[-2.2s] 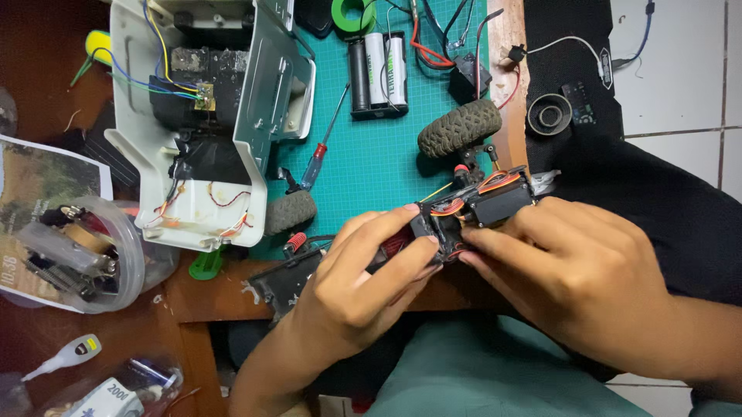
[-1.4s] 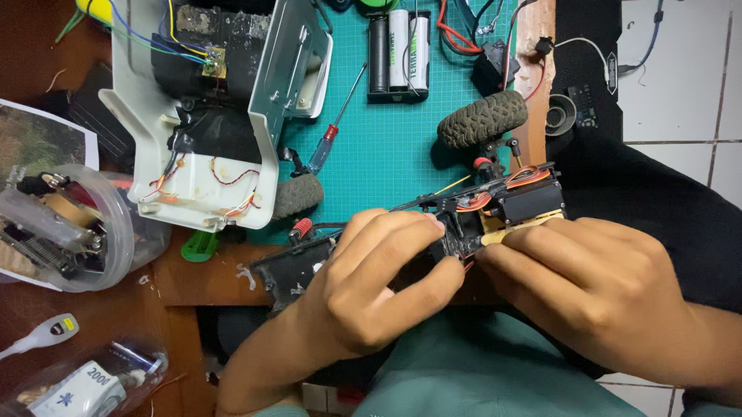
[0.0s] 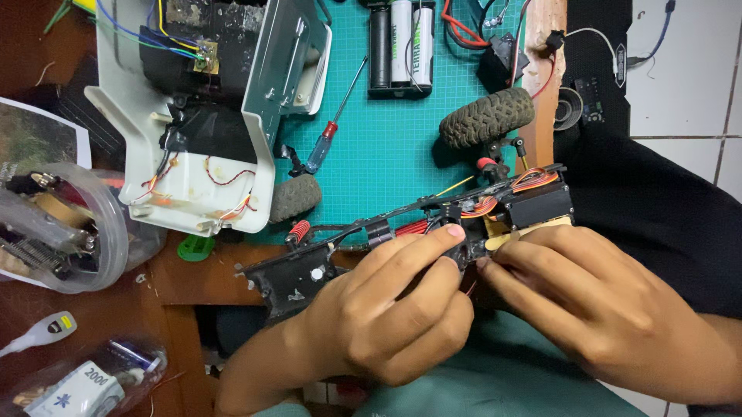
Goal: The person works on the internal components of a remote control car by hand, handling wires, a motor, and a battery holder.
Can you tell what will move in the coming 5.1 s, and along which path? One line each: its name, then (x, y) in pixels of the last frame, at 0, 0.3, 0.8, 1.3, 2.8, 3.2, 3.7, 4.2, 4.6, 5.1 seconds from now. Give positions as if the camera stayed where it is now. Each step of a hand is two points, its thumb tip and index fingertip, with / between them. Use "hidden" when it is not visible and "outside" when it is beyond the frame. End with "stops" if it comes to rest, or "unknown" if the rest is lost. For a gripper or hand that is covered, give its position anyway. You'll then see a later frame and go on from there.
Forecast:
RC car chassis with wheels: (415, 243) (417, 244) (414, 248) (413, 245) (434, 237) (445, 223) (432, 234) (436, 256) (442, 256) (444, 259)
small black cooling fan with red wires: (464, 247) (458, 246) (457, 245) (451, 246) (449, 231) (452, 238) (458, 250) (461, 258) (467, 260) (470, 265)
left hand: (465, 294)/(455, 294) (456, 283)/(448, 267) (442, 280)/(447, 250) (456, 266)/(458, 248) (469, 253)/(412, 202) (445, 264)/(432, 221) (454, 271)/(448, 236) (450, 268)/(454, 242) (455, 273)/(456, 246) (460, 282)/(462, 254)
right hand: (535, 312)/(493, 261) (528, 306)/(487, 255) (520, 306)/(485, 252) (527, 299)/(492, 253) (540, 272)/(515, 242) (545, 243)/(541, 237) (513, 278)/(499, 251) (534, 299)/(509, 262) (535, 299)/(515, 257) (542, 301)/(530, 265)

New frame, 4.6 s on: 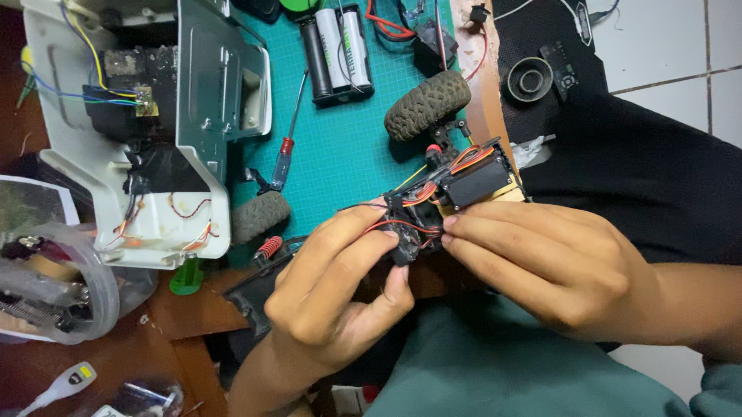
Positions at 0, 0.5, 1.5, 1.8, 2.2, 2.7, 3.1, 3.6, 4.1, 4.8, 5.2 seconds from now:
left hand: (400, 258)/(385, 231) (408, 267)/(394, 238) (406, 260)/(395, 227) (401, 262)/(386, 225) (400, 262)/(385, 224) (419, 279)/(384, 217) (420, 265)/(396, 207) (420, 271)/(390, 218) (416, 276)/(394, 221) (414, 259)/(385, 214) (410, 258)/(386, 211)
right hand: (487, 271)/(454, 231) (491, 273)/(463, 237) (498, 269)/(467, 230) (501, 277)/(476, 240) (502, 277)/(476, 239) (497, 272)/(480, 236) (490, 262)/(473, 230) (485, 261)/(473, 232) (516, 257)/(523, 190) (520, 266)/(517, 129) (514, 259)/(514, 129)

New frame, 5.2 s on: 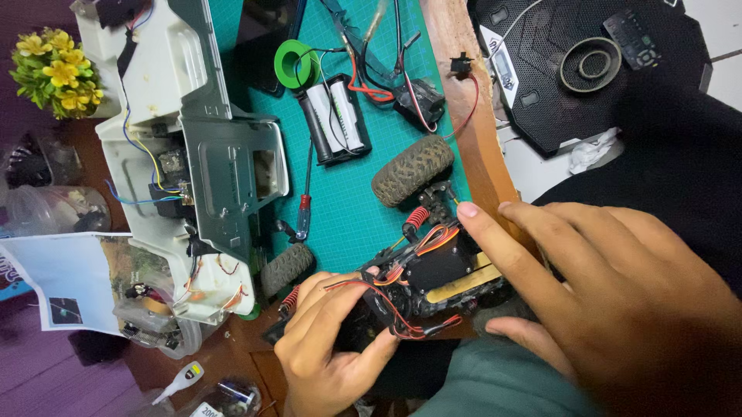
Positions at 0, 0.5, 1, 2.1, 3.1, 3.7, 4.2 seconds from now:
left hand: (396, 321)/(365, 283) (404, 317)/(369, 279) (403, 318)/(366, 281) (396, 332)/(362, 288) (390, 332)/(355, 283) (387, 333)/(352, 283) (386, 335)/(348, 287)
right hand: (491, 335)/(469, 213) (483, 328)/(460, 211) (485, 333)/(459, 216) (485, 351)/(458, 215) (460, 337)/(423, 216) (474, 333)/(436, 211) (464, 322)/(403, 246)

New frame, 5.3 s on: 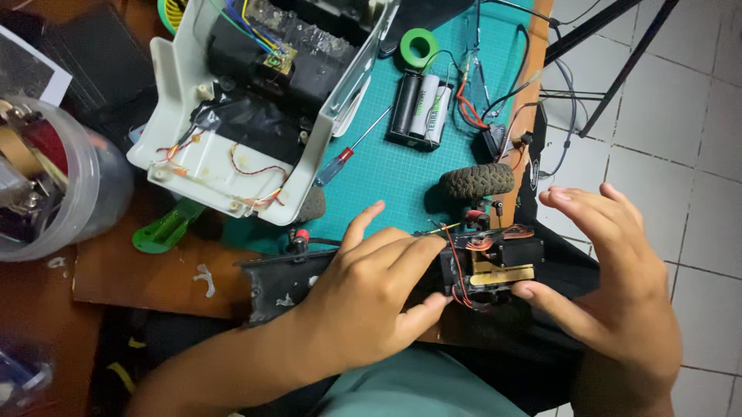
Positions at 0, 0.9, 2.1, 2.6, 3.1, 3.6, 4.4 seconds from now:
small black cooling fan with red wires: (452, 270) (459, 269) (183, 276) (190, 287) (211, 272) (204, 267) (204, 267)
left hand: (439, 306)/(441, 247) (444, 305)/(448, 239) (195, 329)/(125, 270) (188, 320)/(158, 285) (189, 310)/(174, 266) (179, 320)/(148, 271) unknown
right hand: (515, 287)/(563, 196) (519, 274)/(561, 195) (548, 217)/(578, 159) (612, 155)/(619, 114) (645, 205)/(664, 168) (593, 206)/(608, 175) (614, 113)/(623, 83)

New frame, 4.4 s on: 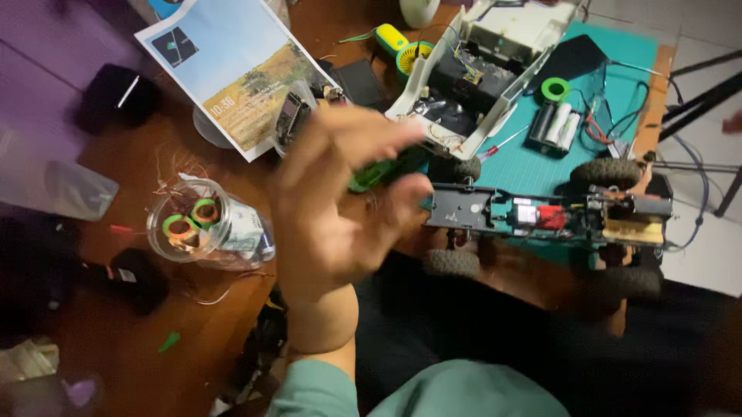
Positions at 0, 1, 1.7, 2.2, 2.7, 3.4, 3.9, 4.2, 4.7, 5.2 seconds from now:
black speed controller with wires: (618, 152) (618, 152) (608, 142) (622, 134) (635, 125) (663, 118) (651, 123) (645, 127) (644, 133) (639, 131)
left hand: (428, 174)/(404, 136) (495, 132)/(496, 103) (502, 129)/(496, 99) (501, 134)/(498, 103) (501, 140)/(504, 106) (505, 142)/(504, 111) (505, 146)/(504, 113) (515, 144)/(514, 112) (551, 157)/(552, 123) (535, 153)/(566, 105)
right hand: (700, 133)/(704, 114) (668, 174)/(664, 154) (605, 144)/(619, 153) (625, 139)/(624, 137) (639, 128)/(639, 122) (687, 104)/(661, 101) (676, 110)/(654, 122) (668, 114)/(647, 126) (668, 119)/(641, 129) (660, 120)/(633, 127)

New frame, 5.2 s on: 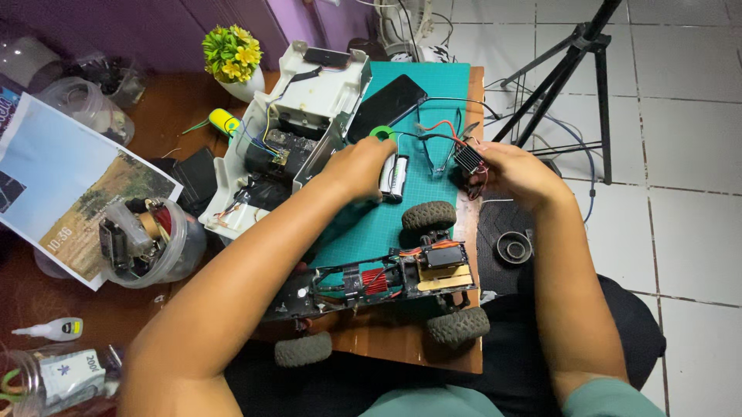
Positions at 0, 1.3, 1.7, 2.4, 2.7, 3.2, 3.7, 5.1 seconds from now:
black speed controller with wires: (467, 160) (468, 158) (467, 159) (467, 160) (468, 159) (480, 152) (448, 232) (409, 287)
black battery holder: (388, 177) (387, 176) (386, 176) (384, 176) (383, 173) (387, 150) (382, 272) (364, 290)
white cylindrical battery: (387, 173) (353, 219) (353, 219) (353, 219) (353, 219) (353, 219) hidden hidden
left hand: (377, 202)/(394, 151) (361, 187)/(373, 157) (363, 192)/(374, 151) (364, 204)/(376, 146) (364, 198)/(372, 146) (366, 192)/(366, 124) (356, 319)/(329, 265) (340, 302)/(321, 302)
right hand: (480, 147)/(464, 155) (477, 144)/(471, 161) (476, 145)/(472, 163) (476, 147)/(468, 161) (479, 148)/(470, 161) (494, 121)/(480, 145) (433, 247)/(419, 222) (369, 298)/(387, 279)

